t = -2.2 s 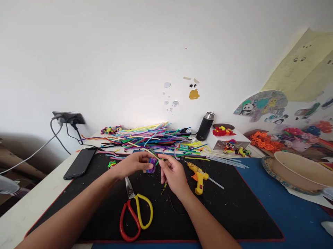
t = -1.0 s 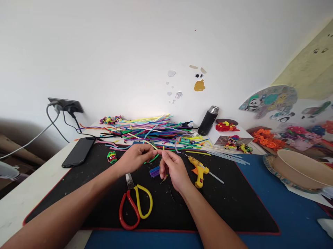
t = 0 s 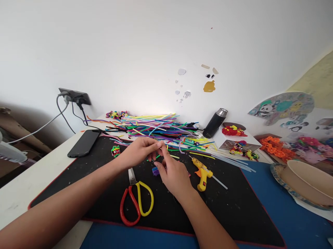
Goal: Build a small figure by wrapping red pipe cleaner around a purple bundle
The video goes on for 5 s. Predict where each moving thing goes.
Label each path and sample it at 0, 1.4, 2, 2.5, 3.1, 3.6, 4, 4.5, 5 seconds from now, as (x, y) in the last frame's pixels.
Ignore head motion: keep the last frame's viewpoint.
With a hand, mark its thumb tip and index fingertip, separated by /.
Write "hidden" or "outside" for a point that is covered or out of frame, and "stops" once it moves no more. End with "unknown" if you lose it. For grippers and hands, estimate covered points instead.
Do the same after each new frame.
purple pipe cleaner bundle: (156, 171) (156, 171) (161, 169) (164, 152) (167, 154) (166, 153) (167, 153) (165, 151) (164, 147)
pale yellow pipe cleaner: (153, 143) (153, 142) (154, 142) (162, 143) (167, 144) stops
left hand: (166, 144)/(163, 154) (165, 141)/(160, 152) (160, 172)/(156, 167) (165, 156)/(159, 154) (168, 161)/(167, 152) (170, 156)/(166, 152) (170, 153)/(166, 151) (167, 150)/(164, 149) (166, 148)/(163, 149)
right hand: (157, 162)/(160, 143) (158, 157)/(158, 144) (176, 145)/(170, 146) (173, 145)/(168, 146) (173, 146)/(169, 154) (173, 146)/(170, 155) (174, 146)/(171, 155) (171, 148)/(168, 154) (167, 149)/(164, 153)

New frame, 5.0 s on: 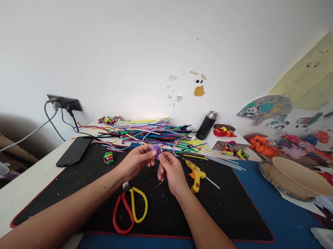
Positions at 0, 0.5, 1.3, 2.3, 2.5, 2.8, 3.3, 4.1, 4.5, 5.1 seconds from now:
purple pipe cleaner bundle: (157, 151) (153, 153) (154, 158) (153, 163) (153, 164) (154, 162) (155, 162) (152, 157) (149, 161) (149, 162)
pale yellow pipe cleaner: (161, 149) (160, 151) (147, 146) (148, 146) (148, 146) (148, 146) stops
left hand: (158, 152)/(156, 153) (154, 147)/(152, 153) (157, 154)/(156, 159) (159, 159)/(153, 167) (160, 164)/(158, 170) (161, 168)/(160, 170) (163, 171)/(162, 173) (159, 164)/(155, 159) (156, 166)/(151, 159) (155, 167)/(151, 161)
right hand: (159, 153)/(157, 157) (154, 159)/(159, 145) (149, 164)/(154, 148) (156, 155)/(155, 155) (156, 155)/(157, 157) (157, 155)/(158, 156) (157, 155)/(157, 159) (163, 150)/(159, 155) (157, 154)/(154, 158) (157, 155)/(155, 159)

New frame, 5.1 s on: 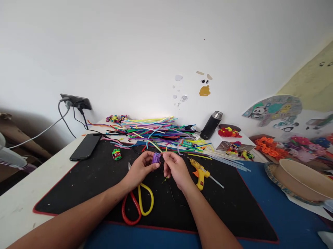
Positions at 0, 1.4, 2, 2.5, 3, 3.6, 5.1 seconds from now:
purple pipe cleaner bundle: (156, 159) (156, 157) (158, 157) (159, 158) (156, 158) (154, 159) (165, 158)
red pipe cleaner: hidden hidden hidden (161, 140) (175, 147) (156, 174) (154, 170)
left hand: (161, 164)/(157, 158) (160, 161)/(157, 159) (160, 160)/(157, 160) (161, 160)/(158, 161) (159, 158)/(161, 159) (157, 159)/(157, 159) (160, 157)/(164, 155)
right hand: (163, 152)/(161, 156) (163, 147)/(164, 152) (175, 137)/(175, 135) (177, 138)/(178, 141) (197, 157)/(196, 161) (170, 199)/(174, 208) (164, 139)/(164, 137)

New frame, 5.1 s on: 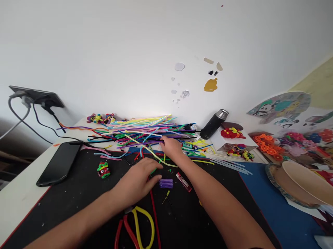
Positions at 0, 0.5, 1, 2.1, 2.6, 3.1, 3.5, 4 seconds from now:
left hand: (159, 174)/(163, 170) (141, 136)/(140, 136) (137, 126)/(134, 127) (148, 130)/(153, 122) (148, 121)/(153, 116) (155, 148)/(158, 140) (153, 140)/(156, 138) (158, 139)/(154, 141)
right hand: (161, 143)/(161, 140) (158, 143)/(158, 140) (161, 154)/(158, 153) (161, 175)/(158, 178) (163, 166)/(161, 170) (159, 156)/(157, 158) (155, 161)/(153, 162) (155, 160)/(153, 162)

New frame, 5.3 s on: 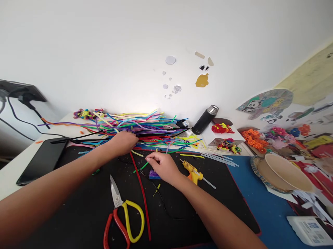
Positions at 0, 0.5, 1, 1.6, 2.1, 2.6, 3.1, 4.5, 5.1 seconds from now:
red pipe cleaner: hidden hidden hidden hidden (154, 136) (154, 139) (156, 128) (148, 138) (149, 137)
small gray pen-like tool: hidden (150, 142) (187, 147) (196, 155) stops
left hand: (133, 143)/(133, 147) (154, 142)/(148, 142) (159, 138)/(157, 137) (149, 137)/(151, 135) (150, 136)/(149, 138) (150, 139)/(150, 140) (150, 132)/(148, 134) (145, 138)/(143, 141) (143, 136)/(140, 140)
right hand: (148, 159)/(145, 160) (152, 157)/(149, 157) (182, 155)/(184, 162) (200, 154)/(199, 157) (176, 156)/(176, 157) (165, 148)/(164, 148) (161, 151)/(160, 151) (149, 142)/(151, 142) (175, 139)/(175, 143)

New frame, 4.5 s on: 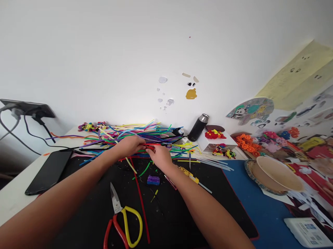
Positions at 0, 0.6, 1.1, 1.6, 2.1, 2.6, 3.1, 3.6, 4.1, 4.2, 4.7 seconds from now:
red pipe cleaner: (147, 146) (147, 145) (153, 150) (143, 135) (147, 139) (147, 139) (145, 140) (139, 129) (144, 133) (146, 134) (149, 142)
black pipe cleaner: hidden hidden hidden (147, 130) (155, 135) (154, 135) (152, 135) (141, 128) (147, 133) (147, 134) (149, 147)
left hand: (144, 146)/(142, 149) (142, 144)/(139, 148) (149, 149)/(147, 152) (140, 136)/(138, 140) (147, 140)/(144, 144) (146, 142)/(143, 145) (142, 141)/(139, 145) (140, 135)/(139, 141) (144, 140)/(142, 145) (145, 141)/(142, 146) (146, 138)/(148, 143)
right hand: (147, 150)/(150, 150) (172, 147)/(172, 150) (164, 153)/(164, 156) (166, 157)/(165, 159) (172, 156)/(171, 159) (159, 154)/(160, 151) (161, 155)/(163, 163) (181, 144)/(179, 144) (151, 147)/(151, 148) (150, 141)/(149, 147) (157, 138)/(156, 146)

